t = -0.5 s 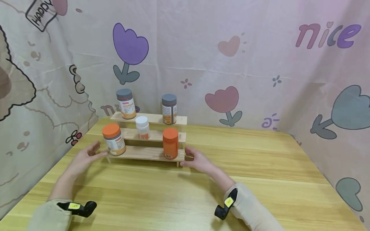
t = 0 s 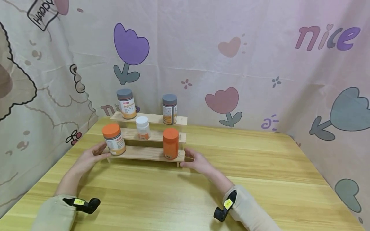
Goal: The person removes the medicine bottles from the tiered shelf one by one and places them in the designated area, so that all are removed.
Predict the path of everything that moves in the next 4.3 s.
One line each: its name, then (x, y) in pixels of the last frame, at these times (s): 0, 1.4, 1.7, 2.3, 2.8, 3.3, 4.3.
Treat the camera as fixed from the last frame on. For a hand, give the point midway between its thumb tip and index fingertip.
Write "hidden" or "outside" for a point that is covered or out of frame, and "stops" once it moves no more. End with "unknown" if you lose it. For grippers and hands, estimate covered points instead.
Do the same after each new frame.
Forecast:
three-tier wooden shelf: (147, 138) (162, 141) (168, 144) (175, 146) stops
gray-capped bottle with dark-striped label: (169, 109) (185, 113) (192, 114) (200, 118) stops
gray-capped bottle with white and orange label: (127, 104) (141, 107) (147, 108) (155, 110) stops
small white bottle: (143, 128) (158, 131) (164, 133) (172, 137) stops
orange-capped bottle with white label: (114, 140) (130, 144) (135, 145) (143, 148) stops
solid orange bottle: (171, 144) (187, 148) (194, 150) (203, 154) stops
left hand: (102, 148) (117, 152) (122, 154) (128, 157) stops
right hand: (179, 157) (194, 161) (201, 164) (209, 168) (217, 158) (219, 129) (198, 109)

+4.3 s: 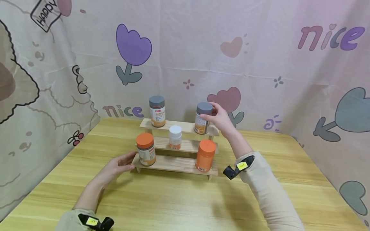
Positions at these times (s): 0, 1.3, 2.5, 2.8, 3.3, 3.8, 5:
gray-capped bottle with dark-striped label: (203, 118) (232, 122) (235, 141) stops
right hand: (201, 109) (231, 114) (237, 134) (237, 135) (237, 135) (240, 131) (201, 105)

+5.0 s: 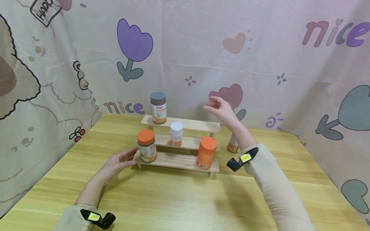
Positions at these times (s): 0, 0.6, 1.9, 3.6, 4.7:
gray-capped bottle with white and orange label: (158, 108) (158, 108) (159, 108) (170, 106) (212, 109)
right hand: (203, 102) (176, 100) (156, 101) (166, 96) (212, 99)

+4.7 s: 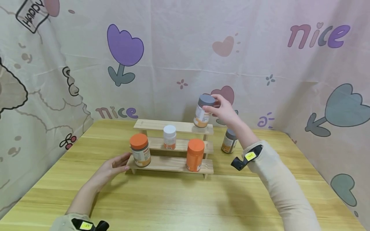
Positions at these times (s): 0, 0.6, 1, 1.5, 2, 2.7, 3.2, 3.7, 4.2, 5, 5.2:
gray-capped bottle with white and orange label: (204, 110) (227, 115) (242, 118) (256, 125) (261, 135) (259, 141) stops
right hand: (203, 101) (228, 106) (243, 111) (260, 118) (265, 128) (262, 135) (261, 136) (265, 136) (270, 133) (257, 120) (249, 117)

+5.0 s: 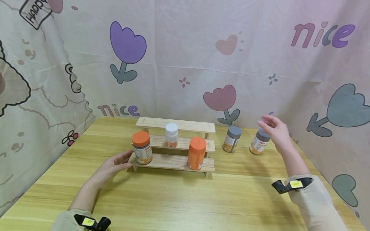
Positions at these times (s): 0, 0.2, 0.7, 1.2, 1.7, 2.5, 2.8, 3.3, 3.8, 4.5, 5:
small white bottle: (171, 135) (171, 135) (171, 135) (171, 135) (171, 135) (171, 135) (171, 135) (172, 136) (181, 130) (204, 126) (228, 129)
right hand: (260, 119) (251, 116) (227, 113) (205, 113) (187, 114) (168, 123) (166, 126) (167, 127) (178, 121) (202, 118) (228, 121)

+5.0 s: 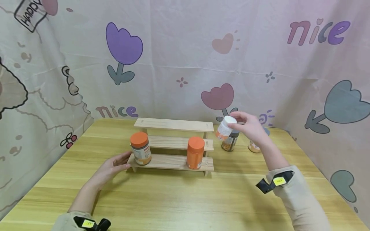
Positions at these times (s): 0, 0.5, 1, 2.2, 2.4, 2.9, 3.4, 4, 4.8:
small white bottle: (225, 128) (241, 137) (247, 148) (249, 152) stops
right hand: (225, 120) (242, 130) (247, 141) (248, 146) (248, 146) (251, 144) (249, 138) (233, 134) (209, 140)

